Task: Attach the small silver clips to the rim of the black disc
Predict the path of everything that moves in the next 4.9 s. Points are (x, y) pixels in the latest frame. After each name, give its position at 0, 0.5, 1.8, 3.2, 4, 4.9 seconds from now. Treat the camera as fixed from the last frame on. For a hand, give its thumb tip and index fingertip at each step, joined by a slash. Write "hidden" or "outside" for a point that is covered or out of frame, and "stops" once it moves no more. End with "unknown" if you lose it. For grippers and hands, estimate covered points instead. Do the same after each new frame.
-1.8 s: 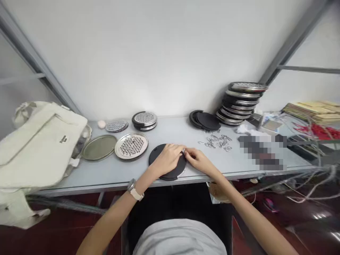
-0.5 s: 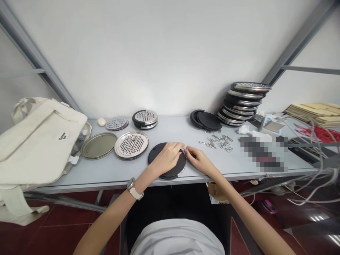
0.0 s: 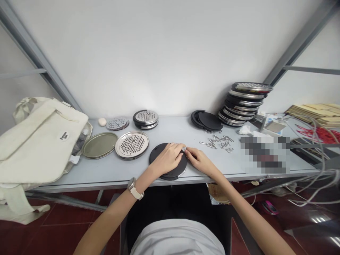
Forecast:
right hand: (186, 152)/(187, 159) (185, 151)/(184, 158) (190, 148)/(196, 155) (186, 153)/(187, 158) (186, 152)/(189, 158) (185, 150)/(186, 156)

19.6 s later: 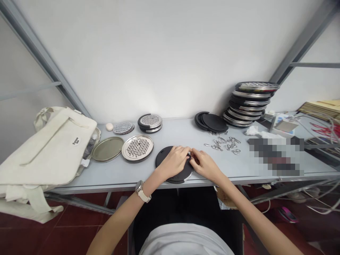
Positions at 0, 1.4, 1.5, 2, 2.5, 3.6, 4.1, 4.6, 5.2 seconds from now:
right hand: (192, 158)/(192, 160) (191, 155)/(191, 159) (192, 155)/(192, 158) (191, 154)/(190, 158) (191, 153)/(192, 157) (191, 153)/(191, 158) (191, 153)/(194, 160) (192, 152)/(196, 161) (194, 151)/(199, 159)

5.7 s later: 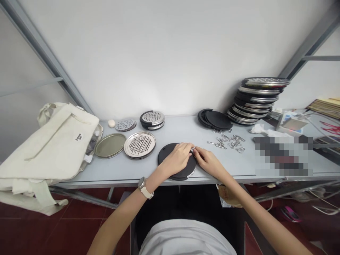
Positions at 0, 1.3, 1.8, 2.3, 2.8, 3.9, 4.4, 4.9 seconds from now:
right hand: (194, 151)/(194, 157) (194, 151)/(197, 157) (194, 152)/(193, 156) (194, 151)/(196, 158) (194, 151)/(197, 158) (195, 154)/(198, 159) (196, 157)/(198, 158) (197, 157)/(199, 157)

